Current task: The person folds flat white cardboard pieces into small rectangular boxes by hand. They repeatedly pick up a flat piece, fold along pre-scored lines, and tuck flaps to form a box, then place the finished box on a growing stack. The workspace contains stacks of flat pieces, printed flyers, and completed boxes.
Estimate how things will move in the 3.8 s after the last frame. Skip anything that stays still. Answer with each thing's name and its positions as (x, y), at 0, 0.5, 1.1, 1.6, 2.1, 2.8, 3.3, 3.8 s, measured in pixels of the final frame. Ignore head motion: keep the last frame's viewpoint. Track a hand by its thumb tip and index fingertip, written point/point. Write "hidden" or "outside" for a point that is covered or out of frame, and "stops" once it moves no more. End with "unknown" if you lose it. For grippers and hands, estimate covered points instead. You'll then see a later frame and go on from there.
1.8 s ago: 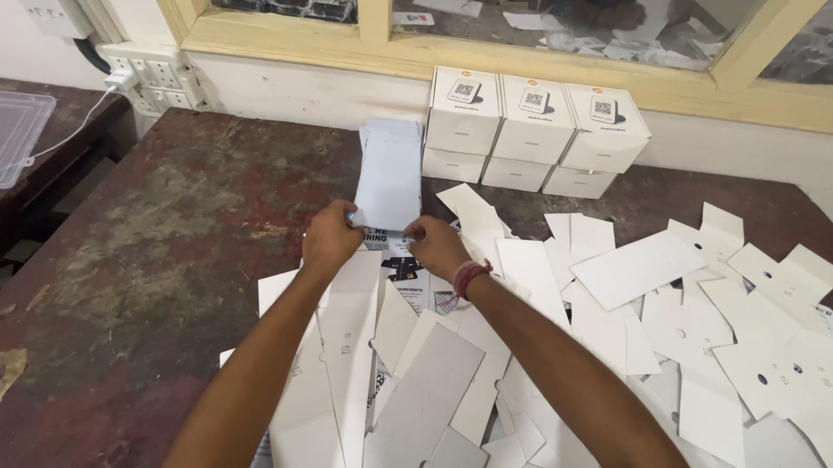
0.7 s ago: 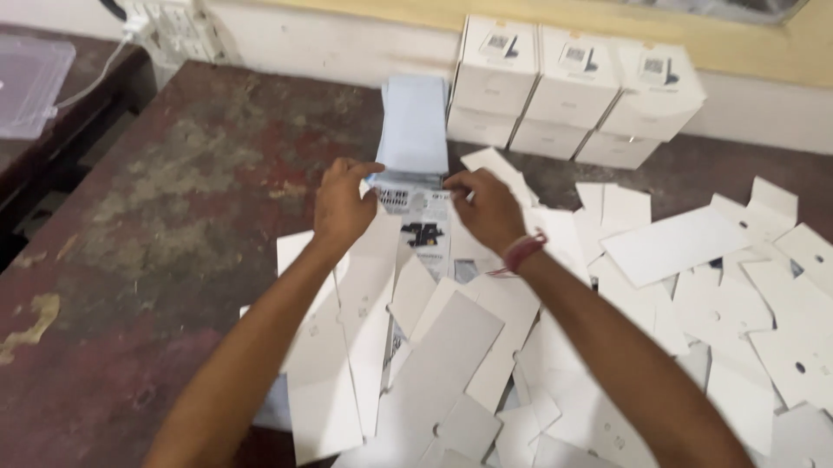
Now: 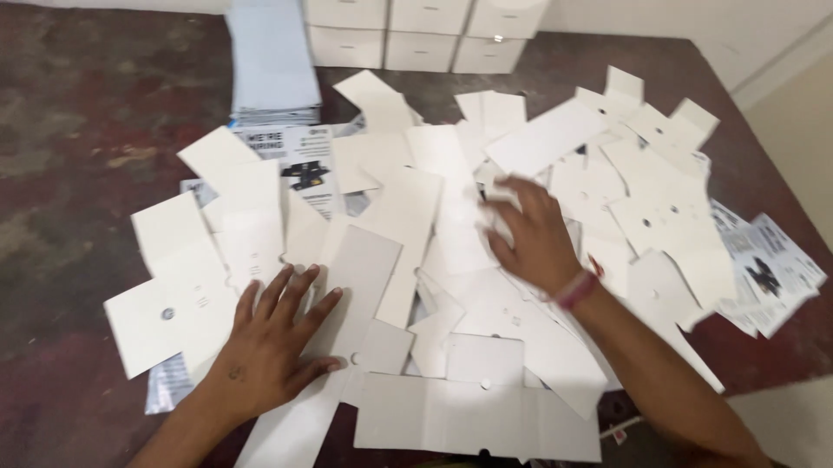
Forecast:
white rectangular card: (547, 135) (560, 129) (578, 104) (649, 82) (441, 211) (334, 207) (203, 195) (126, 212)
flat white box blank: (492, 130) (492, 130) (492, 130) (492, 130) (492, 130) (531, 158) (626, 117) (581, 169)
left hand: (340, 362)/(338, 286) (377, 304)/(380, 241) (381, 299)/(381, 239) (378, 286)/(376, 233) (444, 234)/(443, 206) (339, 247)/(338, 216) (203, 242)/(203, 207) (100, 244)/(130, 229)
right hand: (490, 234)/(487, 206) (514, 170)/(551, 133) (622, 139)/(623, 121) (694, 149)/(717, 124) (505, 295)/(503, 284) (532, 194)/(554, 166) (675, 136)/(657, 165) (544, 175)/(567, 140)

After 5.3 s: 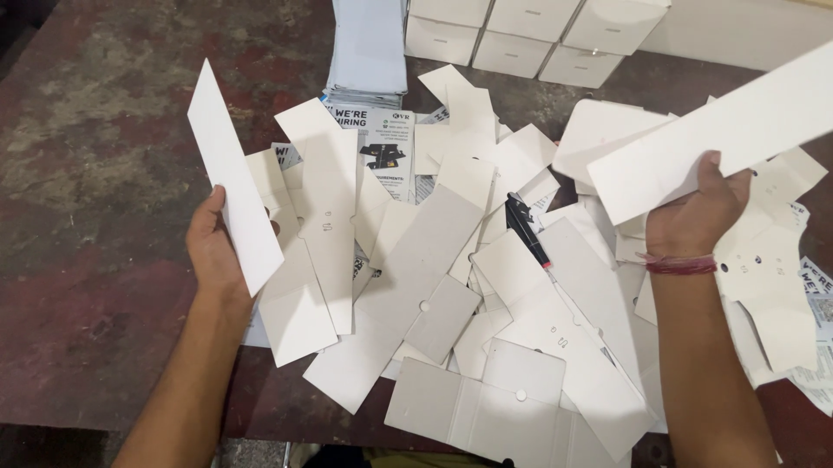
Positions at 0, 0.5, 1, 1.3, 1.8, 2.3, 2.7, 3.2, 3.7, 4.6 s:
white rectangular card: (234, 175) (279, 181) (330, 196) (347, 192) (348, 121) (362, 52) (352, 39) (363, 15) outside (375, 16)
flat white box blank: (716, 137) (599, 142) stops
left hand: (216, 189)/(249, 189) (253, 189)/(272, 180) (302, 204)/(315, 190) (322, 227)/(332, 189) (341, 156)/(342, 118) (358, 68)/(343, 83) (318, 56)/(307, 51) (330, 21)/(338, 10) (343, 12)/outside (383, 209)/(381, 168)
right hand: (705, 156)/(723, 133) (630, 225)/(645, 186) (637, 263)/(647, 209) (582, 276)/(580, 237) (381, 240)/(364, 184) (350, 132)/(348, 111) (356, 106)/(352, 76) (371, 79)/(365, 50) (368, 64)/(369, 36) (476, 202)/(476, 171)

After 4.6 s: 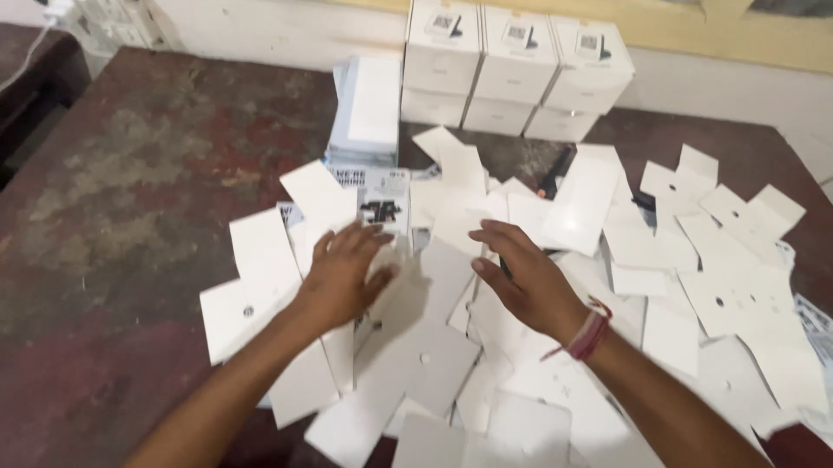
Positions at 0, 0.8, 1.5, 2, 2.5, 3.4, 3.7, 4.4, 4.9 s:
flat white box blank: (397, 348) (433, 344) (348, 315) (347, 345) (388, 272) (379, 263) (385, 268) (404, 195) (419, 322)
flat white box blank: hidden (439, 376) (439, 376) (439, 376) (439, 376) (583, 300) (560, 357) (432, 317) (447, 296)
left hand: (391, 273)/(389, 235) (437, 363)/(426, 280) (351, 333)/(342, 311) (340, 317)/(341, 317) (372, 281)/(371, 275) (375, 292)/(376, 260) (388, 301)/(393, 264) (410, 307)/(419, 313) (415, 296)/(378, 235)
right hand: (477, 265)/(474, 237) (486, 318)/(494, 271) (488, 367)/(469, 318) (445, 425)/(446, 326) (454, 345)/(461, 291) (582, 292)/(621, 243) (570, 288)/(584, 256) (464, 347)/(468, 316) (501, 316)/(503, 294)

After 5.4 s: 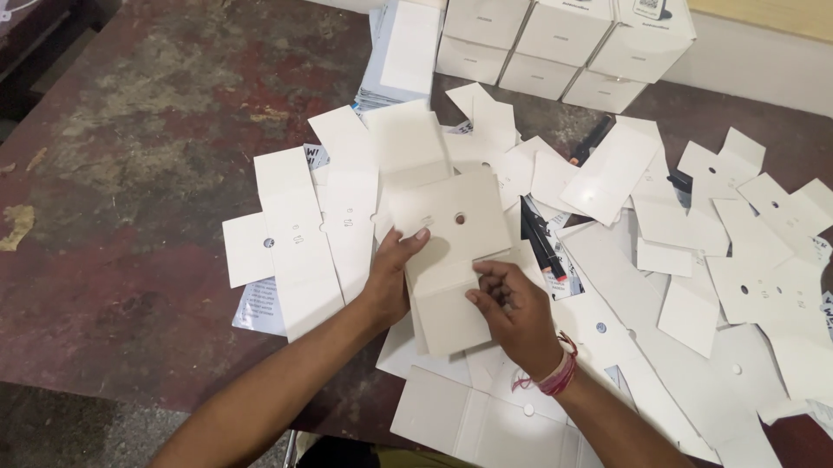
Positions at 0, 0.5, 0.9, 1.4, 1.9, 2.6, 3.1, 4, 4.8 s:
flat white box blank: (442, 234) (436, 240) (431, 242) (246, 177) (153, 174) (167, 165) (361, 227) (402, 255) (400, 266)
flat white box blank: (293, 237) (293, 237) (293, 237) (293, 237) (253, 254) (345, 260) (500, 276) (521, 285) (499, 291)
flat white box blank: (349, 218) (349, 218) (349, 218) (349, 218) (349, 218) (338, 223) (495, 231) stops
left hand: (425, 232)/(429, 221) (431, 250)/(436, 237) (431, 253)/(455, 242) (253, 175)/(280, 149) (143, 171)/(160, 129) (156, 175)/(178, 131) (362, 231)/(384, 212) (388, 257)/(404, 246) (378, 220)/(411, 230)
right hand: (471, 295)/(477, 271) (498, 267)/(501, 245) (500, 271)/(500, 242) (449, 303)/(445, 280) (279, 330)/(288, 266) (386, 258)/(373, 223) (573, 267)/(582, 233) (503, 337)/(553, 279) (529, 355)/(533, 264)

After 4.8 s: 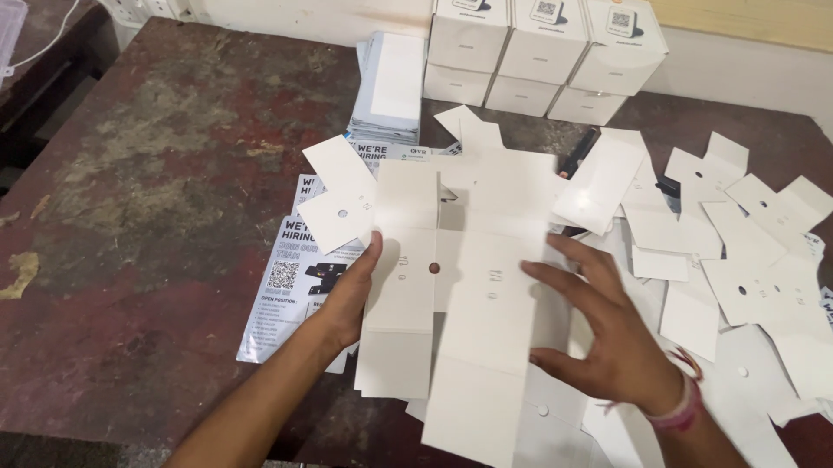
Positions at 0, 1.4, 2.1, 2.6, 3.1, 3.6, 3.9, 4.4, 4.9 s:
flat white box blank: (492, 292) (406, 270) (402, 278) (353, 246) (352, 244) (352, 250) (372, 279) hidden hidden
flat white box blank: (492, 241) (492, 241) (492, 241) (506, 244) (512, 241) (551, 180) (450, 243) (397, 269) (399, 272)
left hand: (379, 234)/(411, 243) (388, 241)/(423, 248) (396, 246)/(419, 243) (342, 215)/(369, 217) (339, 210)/(372, 212) (346, 214)/(378, 218) (364, 219)/(399, 228) (354, 218)/(394, 225) (392, 263)/(409, 244)
right hand: (529, 358)/(528, 269) (436, 315)/(429, 242) (436, 325)/(419, 252) (493, 269)/(534, 210) (496, 284)/(483, 242) (601, 195)/(572, 178) (538, 240)/(488, 250) (483, 280)/(429, 276) (439, 318)/(430, 257)

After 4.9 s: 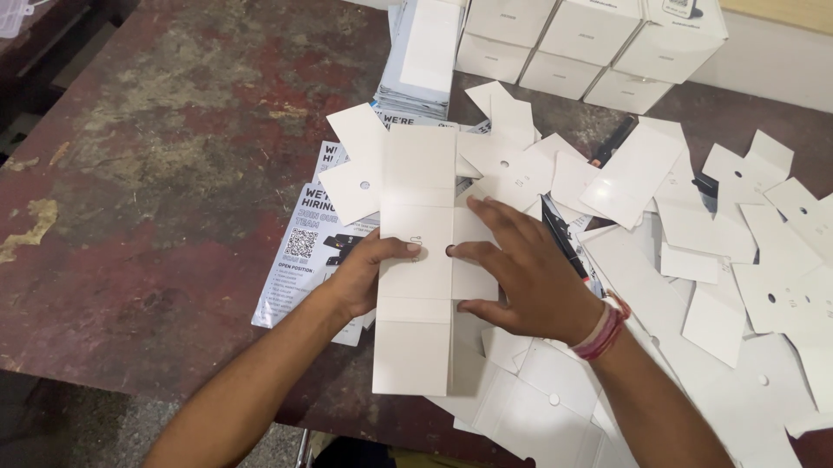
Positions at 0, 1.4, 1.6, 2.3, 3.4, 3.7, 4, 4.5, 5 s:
flat white box blank: (418, 256) (373, 219) (376, 220) (372, 216) (408, 228) hidden hidden hidden hidden
flat white box blank: (513, 175) (510, 172) (510, 174) (558, 163) (428, 349) (438, 241) (436, 241) (424, 251) (431, 266)
left hand: (414, 248)/(430, 228) (377, 218)/(395, 196) (378, 218)/(394, 196) (378, 215)/(389, 191) (411, 241)/(422, 224) (395, 209)/(418, 211) (394, 206)/(418, 211) (420, 244)/(429, 221) (439, 281)/(449, 245)
right hand: (460, 309)/(456, 246) (492, 228)/(495, 186) (488, 231)/(494, 178) (574, 188)/(581, 193) (457, 308)/(452, 281) (498, 231)/(496, 204) (489, 226)/(509, 202) (469, 307)/(475, 206) (470, 313)/(457, 216)

